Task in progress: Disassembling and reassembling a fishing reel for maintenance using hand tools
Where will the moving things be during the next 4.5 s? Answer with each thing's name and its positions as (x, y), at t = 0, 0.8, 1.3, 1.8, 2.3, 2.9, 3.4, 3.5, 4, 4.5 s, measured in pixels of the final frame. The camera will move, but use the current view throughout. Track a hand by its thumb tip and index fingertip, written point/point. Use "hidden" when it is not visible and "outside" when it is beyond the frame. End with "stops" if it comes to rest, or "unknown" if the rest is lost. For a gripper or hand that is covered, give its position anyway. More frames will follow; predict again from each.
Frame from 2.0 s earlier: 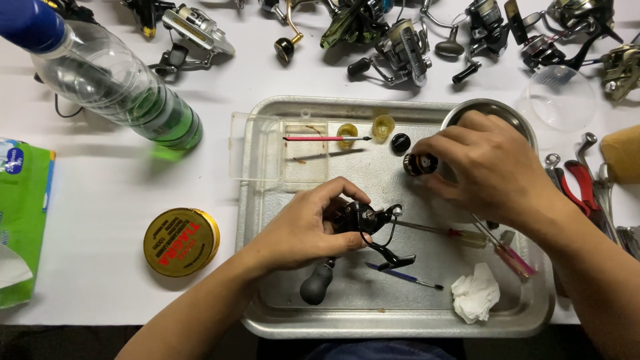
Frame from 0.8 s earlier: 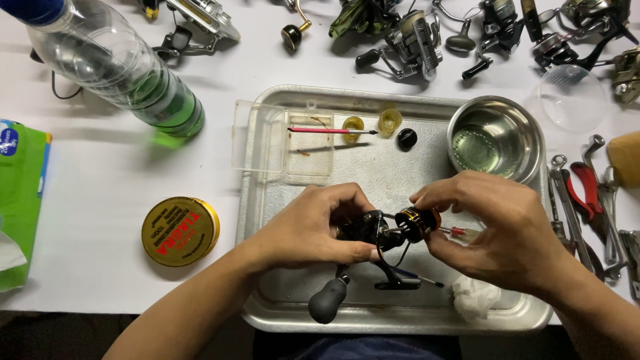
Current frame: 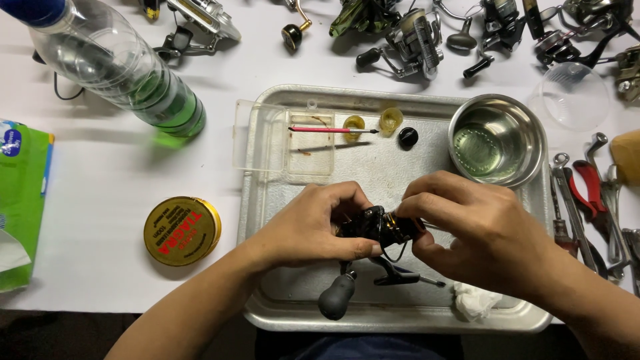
black spinning reel body with crank handle: (364, 226) (363, 225) (362, 226) (367, 229) (377, 226) (375, 228) (374, 223) (373, 223) (367, 219) (364, 222)
black and gold reel spool: (403, 226) (397, 225) (402, 225) (407, 234) (401, 239) (399, 243) (398, 235) (398, 235) (405, 224) (397, 227)
left hand: (376, 252)/(365, 225) (377, 251)/(372, 222) (377, 252)/(371, 218) (376, 256)/(381, 214) (383, 249)/(391, 214) (380, 248)/(383, 216) stops
right hand: (425, 222)/(401, 214) (408, 240)/(406, 225) (404, 254)/(409, 210) (405, 268)/(411, 218) (386, 269)/(414, 227) (390, 266)/(399, 225) (396, 253)/(396, 218) (395, 252)/(396, 217) (407, 242)/(407, 206) (397, 247)/(399, 211)

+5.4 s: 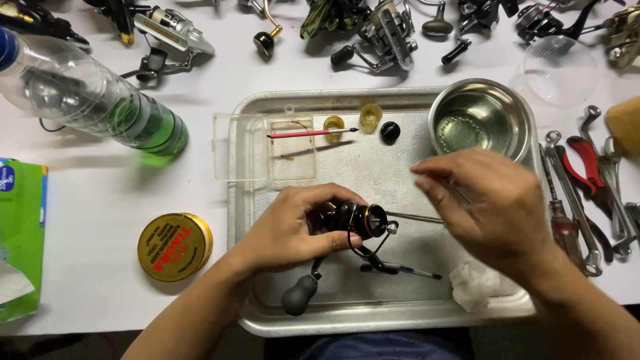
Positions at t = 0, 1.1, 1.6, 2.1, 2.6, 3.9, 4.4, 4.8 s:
small black drag knob: (390, 132) hidden (387, 207) (382, 212) (382, 213) (396, 217) (389, 224) (392, 224)
left hand: (359, 242)/(364, 210) (355, 226)/(359, 206) (357, 229)/(355, 216) (357, 231)/(356, 215) (358, 235)/(360, 216) (361, 234)/(361, 216) (361, 235)/(364, 221) (370, 235)/(373, 221)
right hand: (416, 184)/(418, 173) (391, 139)/(396, 131) (392, 207)/(392, 204) (389, 210)/(388, 206) (390, 211)/(388, 205) (406, 222)/(404, 212) (392, 232)/(395, 213) (397, 220)/(403, 216)

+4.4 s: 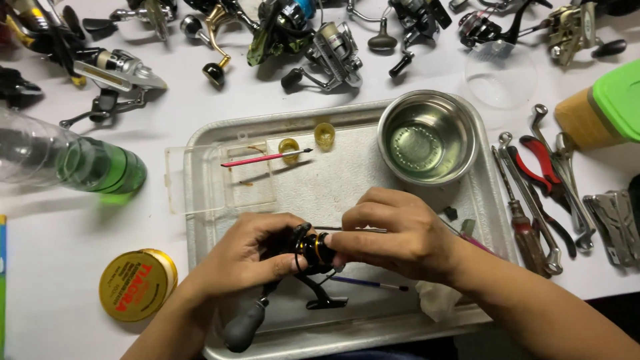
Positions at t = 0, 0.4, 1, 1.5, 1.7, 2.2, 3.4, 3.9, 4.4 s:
black and gold reel spool: (317, 250) (323, 249) (319, 255) (317, 249) (321, 242) (319, 250) (317, 233) (319, 239) (323, 244)
small black drag knob: (327, 248) (332, 247) (327, 254) (328, 246) (327, 239) (328, 248) (325, 231) (324, 239) (333, 243)
left hand: (305, 261)/(313, 244) (312, 260)/(320, 243) (306, 268)/(313, 250) (306, 263)/(310, 241) (304, 251)/(311, 233) (306, 263)/(313, 239) (303, 242)/(307, 234) (297, 246)/(310, 234) (307, 255)/(312, 236)
right hand: (331, 257)/(330, 238) (333, 244)/(344, 238) (339, 258)/(335, 241) (331, 244)/(340, 249) (330, 240)/(345, 237) (329, 246)/(344, 242) (335, 234)/(327, 221) (331, 246)/(328, 229) (335, 234)/(343, 243)

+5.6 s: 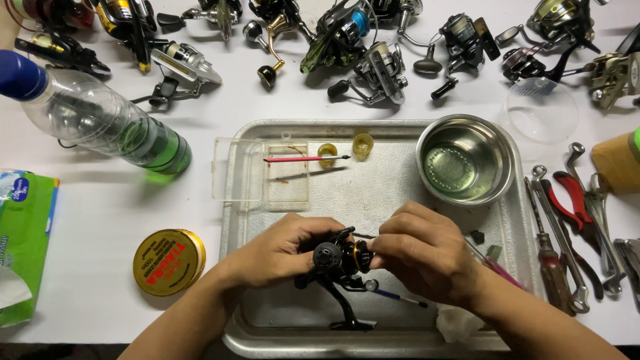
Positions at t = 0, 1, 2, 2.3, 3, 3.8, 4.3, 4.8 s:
black spinning reel body with crank handle: (325, 256) (357, 225) (379, 220) (378, 232) (383, 213) (369, 220) (377, 220) (371, 231)
black and gold reel spool: (357, 256) (357, 193) (374, 189) (366, 203) (379, 181) (367, 187) (374, 184) (367, 196)
small black drag knob: (367, 255) (359, 182) (372, 181) (364, 194) (378, 170) (368, 176) (374, 173) (366, 185)
left hand: (336, 253)/(355, 250) (313, 207)/(304, 162) (372, 286)/(364, 264) (292, 234)/(284, 223) (298, 230)/(284, 223) (349, 310)/(337, 294) (316, 263)/(302, 250) (308, 253)/(291, 242)
right hand: (370, 261)/(371, 244) (411, 252)/(397, 256) (406, 258)/(393, 266) (420, 262)/(406, 273) (424, 245)/(407, 248) (413, 252)/(402, 256) (428, 241)/(413, 246) (429, 255)/(411, 261)

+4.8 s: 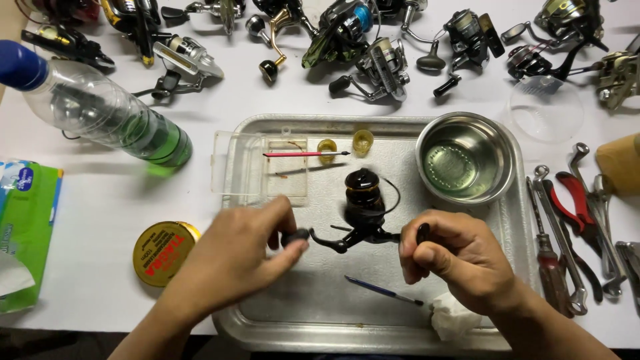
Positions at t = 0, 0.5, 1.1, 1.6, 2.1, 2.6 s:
black spinning reel body with crank handle: (366, 225) (373, 218) (372, 223) (367, 236) (372, 242) (377, 236)
black and gold reel spool: (363, 190) (373, 186) (367, 193) (356, 205) (357, 215) (368, 207)
small black drag knob: (362, 179) (372, 177) (367, 183) (352, 196) (353, 207) (365, 199)
left hand: (304, 246)/(287, 234) (301, 238)/(281, 227) (345, 334)/(325, 309) (339, 326)/(322, 311) (339, 322)/(326, 308) (328, 309)/(315, 300)
right hand: (422, 249)/(405, 255) (429, 251)/(416, 260) (411, 255)/(399, 261) (400, 266)/(390, 273) (396, 269)/(389, 278) (405, 264)/(397, 274)

